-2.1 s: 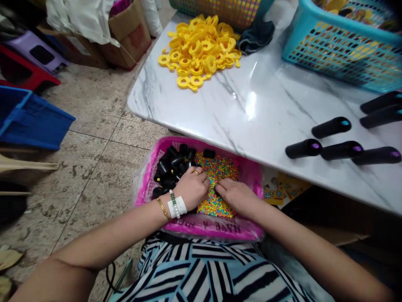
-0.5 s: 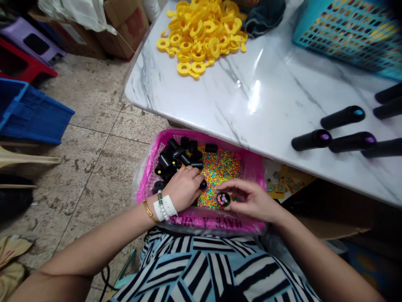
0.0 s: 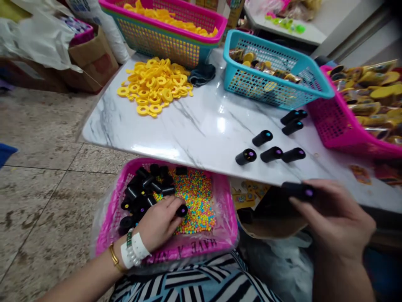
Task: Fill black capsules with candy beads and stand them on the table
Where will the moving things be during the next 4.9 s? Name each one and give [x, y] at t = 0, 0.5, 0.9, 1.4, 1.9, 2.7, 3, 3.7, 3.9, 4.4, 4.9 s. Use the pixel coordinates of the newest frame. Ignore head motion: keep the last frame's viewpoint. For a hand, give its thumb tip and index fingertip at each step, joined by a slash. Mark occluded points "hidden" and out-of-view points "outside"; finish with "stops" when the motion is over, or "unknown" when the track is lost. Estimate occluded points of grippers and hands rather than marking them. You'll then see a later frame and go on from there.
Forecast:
black capsule with purple dot: [298, 192] [302, 166] stops
black capsule with purple dot: [181, 211] [186, 210] [195, 208] [200, 216] [204, 213] [210, 209] [212, 208] [211, 210] [214, 208] [213, 213] [263, 177]
black capsule with purple dot: hidden hidden hidden hidden hidden [183, 217] [185, 220] [186, 220] [187, 221] [197, 229] [188, 219]
left hand: [179, 215]/[185, 207] [189, 217]/[189, 206] [175, 225]/[177, 216] [174, 239]/[169, 227] [174, 225]/[175, 216] [184, 227]/[187, 214] [184, 229]/[189, 217] [185, 229]/[191, 218] [185, 229]/[191, 219] [201, 238]/[211, 209] [190, 226]/[196, 215]

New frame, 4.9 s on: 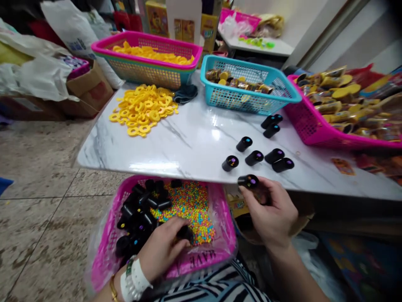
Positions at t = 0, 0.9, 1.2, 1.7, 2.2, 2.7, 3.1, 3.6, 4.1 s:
black capsule with purple dot: [249, 181] [245, 171] stops
black capsule with purple dot: [185, 233] [189, 234] [189, 222] [188, 217] [187, 236] [189, 230] [190, 225] [190, 221] [196, 163]
black capsule with teal dot: hidden hidden hidden hidden [172, 235] [170, 233] [168, 234] [178, 230] [184, 169]
left hand: [187, 240]/[192, 228] [182, 237]/[186, 225] [177, 236]/[175, 233] [166, 239]/[164, 236] [176, 242]/[176, 229] [176, 239]/[173, 228] [174, 238]/[173, 224] [190, 230]/[191, 215] [197, 174]/[197, 165]
right hand: [244, 188]/[251, 180] [197, 236]/[188, 233] [193, 229]/[189, 220] [191, 224]/[188, 224] [193, 239]/[182, 232] [191, 226]/[190, 226] [197, 226]/[189, 222] [197, 226]/[189, 214] [267, 190]/[312, 163]

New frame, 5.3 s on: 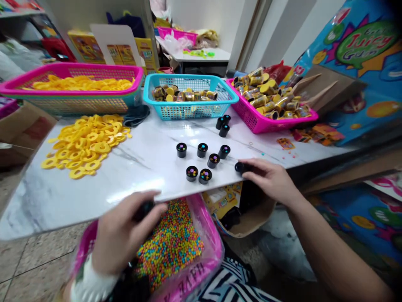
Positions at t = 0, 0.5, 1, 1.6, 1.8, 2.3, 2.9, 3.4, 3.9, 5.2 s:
black capsule with purple dot: [241, 168] hidden hidden [178, 248] [178, 245] [180, 257] [182, 263] [188, 242] [247, 155] [235, 137]
black capsule with teal dot: [144, 209] [163, 231] [173, 244] [170, 249] [169, 251] [166, 256] [165, 259] [161, 259] [140, 194] [162, 269]
right hand: [246, 172]/[241, 161] [169, 254]/[169, 251] [279, 179]/[275, 178] [214, 233]/[207, 232] [183, 247]/[169, 242] [184, 251]/[180, 255] [186, 259]/[182, 263] [192, 248]/[181, 241] [247, 164]/[246, 153] [167, 278]/[146, 271]

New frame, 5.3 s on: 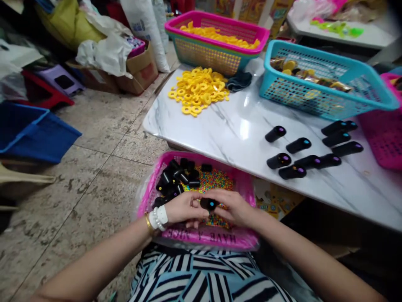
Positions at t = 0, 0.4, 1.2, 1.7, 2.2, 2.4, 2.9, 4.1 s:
black capsule with teal dot: [209, 204] [206, 206] [226, 207] [285, 208] [228, 209] [215, 209] [228, 203] [238, 209]
left hand: [212, 214]/[211, 206] [211, 215]/[212, 214] [201, 198]/[203, 190] [229, 179]/[232, 168] [195, 191]/[196, 182] [181, 191]/[182, 183] [213, 183]/[216, 174] [223, 191]/[224, 182]
right hand: [212, 211]/[201, 199] [211, 210]/[204, 202] [228, 214]/[221, 202] [281, 214]/[280, 198] [216, 204]/[214, 204] [220, 213]/[210, 209] [231, 208]/[224, 198] [237, 217]/[235, 202]

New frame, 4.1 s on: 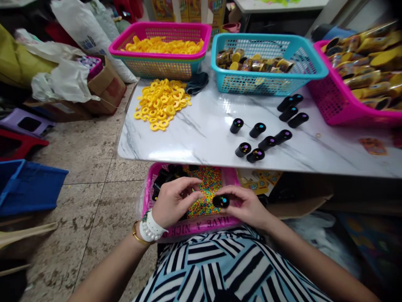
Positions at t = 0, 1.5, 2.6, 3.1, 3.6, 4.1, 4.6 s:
black capsule with purple dot: [243, 150] [242, 144] [245, 121] stops
black capsule with teal dot: [257, 130] [257, 130] [254, 110] [253, 110] [253, 110] [253, 110] hidden
black capsule with purple dot: [267, 143] [264, 137] [264, 113] stops
black capsule with purple dot: [283, 137] [274, 132] [272, 109] stops
black capsule with purple dot: [256, 155] [256, 148] [257, 122] stops
black capsule with purple dot: [236, 126] [236, 126] [245, 107] [242, 107] [237, 104] [242, 105] [249, 109]
black capsule with teal dot: [221, 201] [275, 145] [272, 123] [268, 124] [268, 123] [269, 123] [272, 123]
left hand: [202, 192]/[202, 183] [257, 156]/[231, 118] [258, 134]/[240, 101] [246, 105]/[243, 104] [240, 109]/[244, 99] [249, 106]/[256, 102] [256, 108]/[259, 105]
right hand: [222, 208]/[217, 196] [265, 147]/[273, 127] [261, 125]/[266, 115] [264, 128]/[279, 109] [266, 126]/[279, 109] [267, 125]/[279, 107] [301, 127]/[306, 118]

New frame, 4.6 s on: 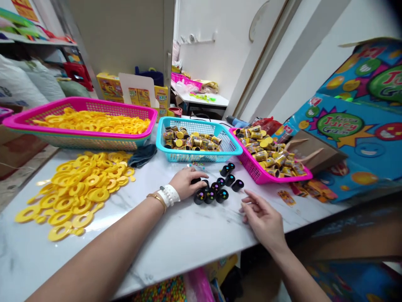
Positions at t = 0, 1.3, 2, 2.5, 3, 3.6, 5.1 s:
black capsule with purple dot: [199, 197] [199, 197] [199, 197] [199, 197] [199, 197] [204, 196] [221, 200]
black capsule with purple dot: [209, 196] [209, 196] [209, 196] [209, 196] [209, 196] [213, 195] [229, 197]
black capsule with purple dot: [200, 182] [198, 183] [171, 172] outside outside outside hidden
black capsule with teal dot: [222, 195] [222, 195] [222, 195] [222, 195] [223, 194] hidden [237, 194]
left hand: [205, 183]/[208, 178] [201, 188]/[209, 183] [172, 179]/[174, 169] outside [202, 228]/[198, 200] [213, 205]/[209, 186] [210, 189]/[214, 180]
right hand: [244, 202]/[245, 189] [241, 164]/[237, 161] [253, 191]/[251, 189] outside [219, 195]/[220, 174] [223, 192]/[212, 181] [247, 194]/[247, 180]

